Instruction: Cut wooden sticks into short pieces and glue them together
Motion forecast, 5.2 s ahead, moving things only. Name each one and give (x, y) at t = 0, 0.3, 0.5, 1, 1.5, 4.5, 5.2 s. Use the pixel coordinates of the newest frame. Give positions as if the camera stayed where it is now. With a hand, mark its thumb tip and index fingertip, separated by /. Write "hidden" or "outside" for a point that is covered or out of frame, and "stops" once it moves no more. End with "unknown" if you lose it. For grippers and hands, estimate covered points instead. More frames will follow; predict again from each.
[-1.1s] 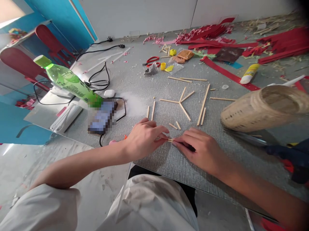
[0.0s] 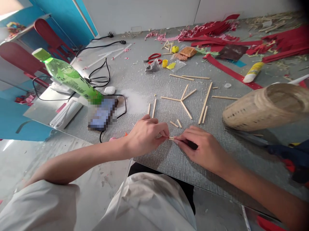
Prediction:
pair of short wooden sticks: (171, 138) (171, 138) (172, 139) (171, 138) (172, 139) (174, 143) (182, 188)
left hand: (164, 135)/(165, 136) (165, 136)/(165, 136) (165, 136)/(166, 136) (165, 135)/(166, 136) (163, 134)/(167, 136) (173, 189)/(177, 187) (184, 205)/(176, 201)
right hand: (176, 140)/(176, 144) (176, 140)/(176, 143) (178, 142)/(175, 138) (175, 140)/(176, 142) (177, 141)/(175, 141) (182, 146)/(181, 145) (197, 192)/(191, 186)

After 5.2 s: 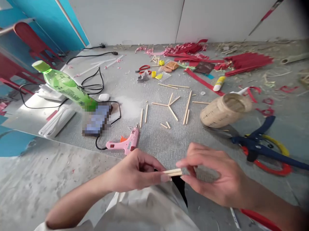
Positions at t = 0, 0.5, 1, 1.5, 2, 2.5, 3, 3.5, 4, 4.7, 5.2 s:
pair of short wooden sticks: (172, 173) (171, 195) (164, 188) (164, 181) (164, 182) (165, 185) (164, 194) (167, 188) (167, 186) (161, 193) (161, 197)
left hand: (174, 183)/(169, 185) (169, 207)/(165, 207) (165, 199)/(173, 205) (169, 197)/(168, 206) (170, 197)/(164, 205) (167, 197)/(171, 208) (163, 206)/(168, 202) (155, 192)/(161, 183) (151, 187)/(158, 182) (146, 191)/(155, 186) (146, 195)/(157, 190)
right hand: (183, 174)/(178, 168) (175, 202)/(171, 195) (167, 192)/(158, 180) (164, 183)/(164, 188) (164, 182)/(164, 187) (167, 195)/(158, 183) (165, 205)/(162, 197) (174, 192)/(169, 186) (170, 188)/(168, 184) (180, 196)/(176, 199) (179, 201)/(173, 201)

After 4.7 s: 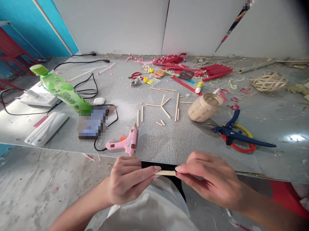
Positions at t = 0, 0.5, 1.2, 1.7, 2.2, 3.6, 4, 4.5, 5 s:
pair of short wooden sticks: (166, 173) (167, 176) (165, 201) (124, 181) (160, 153) (160, 138) stops
pink hot glue gun: (127, 142) (127, 142) (127, 142) (127, 142) (127, 142) (102, 132) (123, 134) (133, 134) (140, 137)
left hand: (153, 174)/(160, 168) (153, 178)/(163, 169) (147, 195)/(163, 189) (121, 179)/(130, 173) (150, 161)/(156, 153) (108, 143)/(109, 141) (129, 143)/(119, 152) (132, 143)/(123, 153) (138, 143)/(129, 152)
right hand: (181, 173)/(179, 174) (181, 177)/(176, 177) (183, 186)/(186, 191) unknown

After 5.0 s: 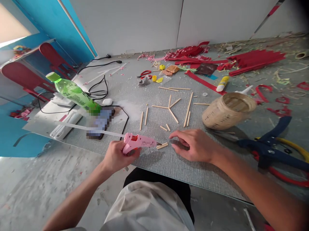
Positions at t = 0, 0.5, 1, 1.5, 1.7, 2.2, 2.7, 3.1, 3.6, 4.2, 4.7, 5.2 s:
pink hot glue gun: (138, 142) (140, 142) (139, 142) (140, 141) (140, 141) (140, 141) (140, 141) (139, 142) (138, 142) (136, 143) (134, 143) (78, 115)
left hand: (137, 148)/(126, 157) (136, 149)/(128, 156) (134, 150)/(127, 156) (134, 150)/(124, 155) (134, 149)/(124, 155) (134, 150)/(123, 156) (133, 150)/(123, 156) (133, 151)/(123, 157) (132, 151)/(122, 158) (130, 152)/(120, 159) (128, 152)/(117, 159) (94, 128)/(87, 144)

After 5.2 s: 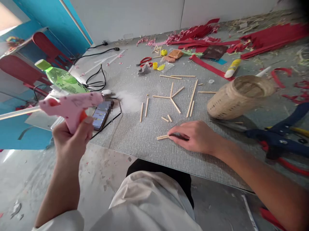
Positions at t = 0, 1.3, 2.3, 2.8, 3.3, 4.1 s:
pink hot glue gun: (71, 106) (140, 137) (121, 126) (115, 122) (125, 111) (134, 101)
left hand: (91, 119)/(84, 136) (135, 144)/(125, 152) (121, 134)/(114, 147) (113, 128)/(104, 144) unknown
right hand: (171, 137)/(169, 135) (171, 136)/(169, 136) (179, 129)/(172, 129) (179, 128)/(172, 128) (178, 128)/(172, 128) (172, 138)/(168, 130)

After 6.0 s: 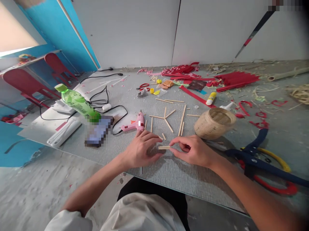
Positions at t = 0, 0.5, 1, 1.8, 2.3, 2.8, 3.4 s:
pair of short wooden sticks: (164, 148) (162, 148) (162, 144) (165, 157) (164, 156) (165, 156) (161, 155)
left hand: (162, 155)/(163, 143) (161, 151)/(163, 148) (161, 147)/(164, 152) (152, 148)/(161, 139) (158, 163)/(167, 144) (162, 162)/(168, 145) (160, 153)/(163, 143)
right hand: (170, 150)/(170, 147) (168, 153)/(167, 145) (168, 145)/(168, 146) (165, 152)/(169, 155) (168, 163)/(168, 149) (168, 163)/(167, 151) (166, 158)/(164, 152)

